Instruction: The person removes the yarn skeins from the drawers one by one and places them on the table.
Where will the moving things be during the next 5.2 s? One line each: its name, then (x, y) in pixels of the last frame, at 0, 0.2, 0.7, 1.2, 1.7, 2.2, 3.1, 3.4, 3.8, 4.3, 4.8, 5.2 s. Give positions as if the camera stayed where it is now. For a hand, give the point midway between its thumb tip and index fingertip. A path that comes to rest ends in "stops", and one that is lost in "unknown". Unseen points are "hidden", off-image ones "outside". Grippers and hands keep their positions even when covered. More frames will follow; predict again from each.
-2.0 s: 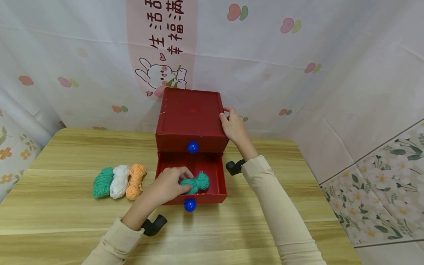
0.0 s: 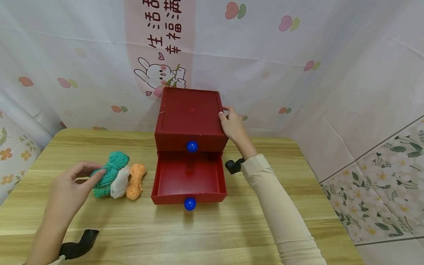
teal yarn skein: (110, 169) (98, 171) (86, 175) (83, 181) (87, 183) stops
red drawer with blue knob: (189, 179) (189, 179) (189, 179) (189, 179) (189, 179) (189, 179) (189, 179) (190, 179) (189, 176) (189, 174) (189, 173) (190, 167)
left hand: (104, 169) (91, 170) (79, 176) (76, 183) (81, 181) (89, 185) (196, 211) (196, 208) (195, 200) (196, 197) (196, 194) (196, 184)

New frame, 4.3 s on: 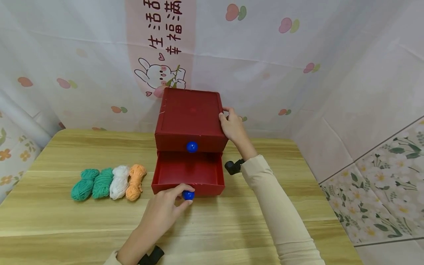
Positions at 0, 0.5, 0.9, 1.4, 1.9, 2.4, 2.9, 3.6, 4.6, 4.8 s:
red drawer with blue knob: (189, 175) (189, 174) (189, 168) (189, 163) (190, 159) stops
left hand: (195, 198) (195, 195) (195, 185) (196, 173) (196, 164) (196, 163) (193, 168) (193, 174) (191, 181) (191, 183)

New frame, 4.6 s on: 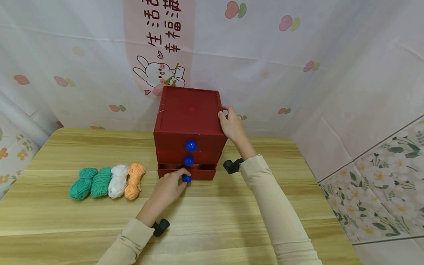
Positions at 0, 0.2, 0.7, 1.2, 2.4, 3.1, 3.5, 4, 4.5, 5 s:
red drawer with blue knob: (187, 172) (187, 173) (187, 178) (186, 182) (186, 191) stops
light pink yarn skein: hidden (174, 167) (174, 171) (174, 176) (174, 191) (177, 189) (177, 189) (180, 191) (180, 191) (181, 188)
coral yarn skein: hidden (196, 167) (197, 171) (199, 175) (200, 190) stops
left hand: (191, 180) (191, 182) (190, 192) (190, 200) (190, 222) (182, 197) (182, 193) (185, 194) (185, 196) (186, 188)

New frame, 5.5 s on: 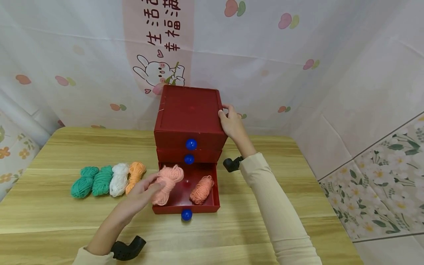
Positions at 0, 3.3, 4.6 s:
light pink yarn skein: (166, 183) (70, 182) (70, 182)
left hand: (166, 177) (67, 171) (205, 190)

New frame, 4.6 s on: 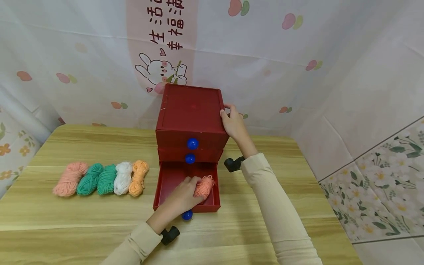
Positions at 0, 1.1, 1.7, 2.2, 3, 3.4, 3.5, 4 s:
coral yarn skein: (203, 188) (199, 181) (176, 181) (139, 173) (68, 169) (39, 171) (38, 172) (48, 176)
left hand: (205, 190) (202, 183) (179, 181) (138, 175) (64, 168) (38, 171) (40, 173) (46, 180)

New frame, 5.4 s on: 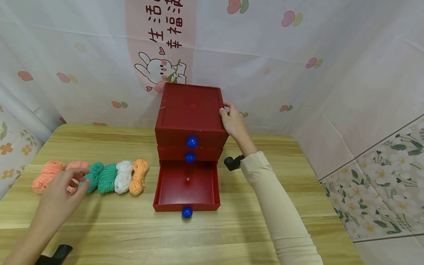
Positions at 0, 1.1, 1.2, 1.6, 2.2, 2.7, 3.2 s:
red drawer with blue knob: (187, 186) (188, 186) (188, 186) (187, 184) (187, 179) (188, 172) hidden
left hand: (90, 177) (191, 216) (191, 216) (190, 212) (191, 199) (193, 184) unknown

